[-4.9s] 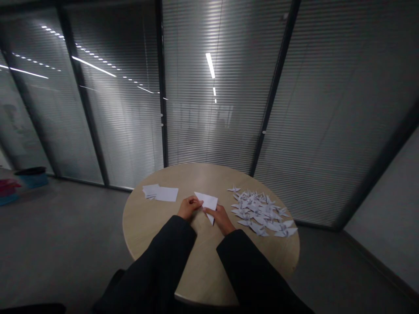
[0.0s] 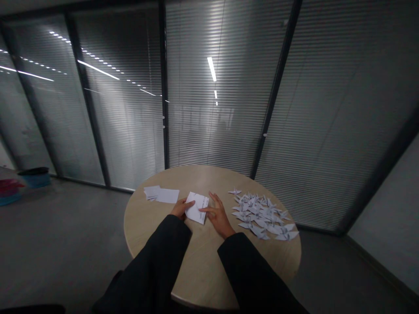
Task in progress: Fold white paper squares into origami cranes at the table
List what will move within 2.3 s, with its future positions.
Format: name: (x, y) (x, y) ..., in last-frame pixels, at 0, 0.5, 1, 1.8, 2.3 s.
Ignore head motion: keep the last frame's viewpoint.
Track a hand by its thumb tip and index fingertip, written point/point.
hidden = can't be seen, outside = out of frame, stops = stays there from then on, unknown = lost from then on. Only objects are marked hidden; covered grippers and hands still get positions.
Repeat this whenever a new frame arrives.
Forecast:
white paper square: (197, 208) (198, 209) (196, 209) (205, 214) (207, 215)
right hand: (206, 212)/(200, 211) (202, 219)/(199, 216) (199, 221)/(195, 220) (206, 208)/(209, 202) (206, 205)/(207, 206)

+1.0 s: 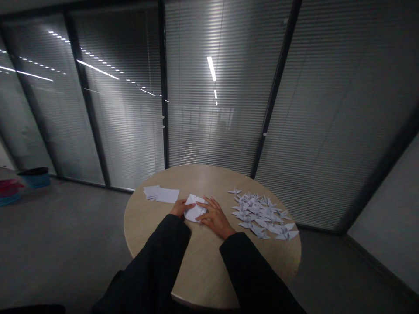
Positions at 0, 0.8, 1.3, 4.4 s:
white paper square: (196, 208) (205, 213) (207, 215) (208, 209)
right hand: (199, 220)/(195, 219) (206, 207)/(209, 201) (206, 204)/(207, 206) (215, 199)/(216, 195)

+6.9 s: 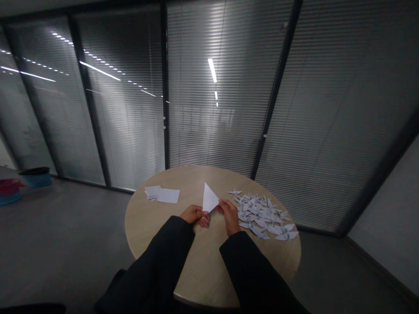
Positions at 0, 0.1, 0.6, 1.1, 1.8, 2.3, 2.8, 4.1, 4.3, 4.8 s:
white paper square: (209, 200) (209, 201) (204, 202) (202, 206) (205, 201) (211, 207) (211, 203) (210, 202) (211, 201) (213, 199)
left hand: (210, 213)/(209, 218) (209, 211)/(209, 216) (206, 204)/(207, 212) (202, 199)/(202, 201) (203, 200)/(203, 205) (210, 205)/(206, 211) (209, 197)/(205, 208) (208, 196)/(206, 205) stops
right hand: (219, 199)/(216, 200) (218, 199)/(216, 200) (214, 200)/(211, 206) (208, 205)/(208, 207) (213, 202)/(212, 205) (206, 201)/(208, 203) (210, 196)/(211, 203) (209, 196)/(210, 202) (211, 194)/(212, 200) (215, 192)/(216, 199)

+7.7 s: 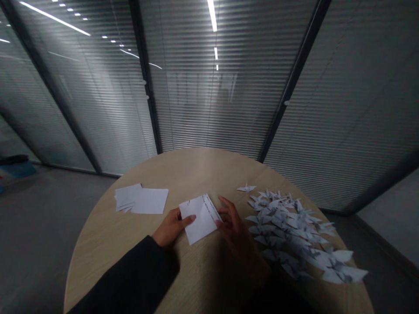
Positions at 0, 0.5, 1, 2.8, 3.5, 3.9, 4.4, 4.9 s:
white paper square: (200, 218) (200, 218) (203, 213) (196, 207) (204, 212) (205, 214) (202, 223) (202, 220)
left hand: (199, 218)/(198, 214) (199, 218)/(198, 210) (205, 227)/(202, 206) (192, 204)/(187, 212) (197, 209)/(198, 212) (188, 199)/(199, 208) (199, 217)/(200, 212) (200, 216)/(202, 213)
right hand: (217, 220)/(215, 203) (210, 231)/(206, 221) (211, 220)/(216, 218) (199, 229)/(203, 241) (214, 215)/(210, 222) (213, 220)/(211, 222) (216, 216)/(213, 219) (220, 215)/(220, 202)

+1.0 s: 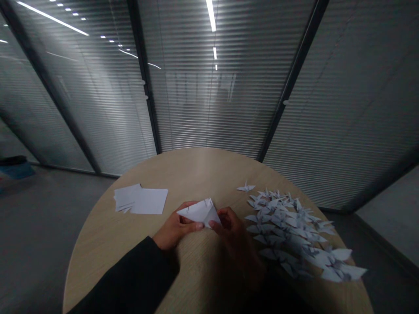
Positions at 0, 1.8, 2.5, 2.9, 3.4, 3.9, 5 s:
white paper square: (202, 213) (195, 206) (203, 211) (204, 214) (201, 222) (201, 220) (207, 220)
left hand: (204, 227)/(201, 206) (191, 203)/(186, 212) (196, 209)/(197, 211) (187, 199)/(198, 208) (198, 217)/(199, 211) (199, 216)/(201, 212) (197, 213)/(205, 216)
right hand: (210, 220)/(215, 217) (198, 229)/(202, 240) (213, 214)/(209, 221) (212, 220)/(210, 222) (215, 215)/(212, 219) (219, 214)/(219, 201) (212, 217)/(217, 224)

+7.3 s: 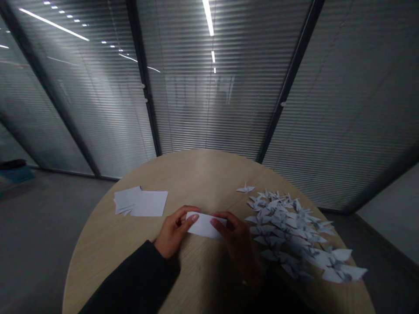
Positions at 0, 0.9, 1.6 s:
left hand: (199, 215)/(200, 214) (200, 219)/(202, 221) (206, 227)/(199, 213)
right hand: (212, 219)/(211, 217) (208, 225)/(207, 227) (211, 220)/(209, 222)

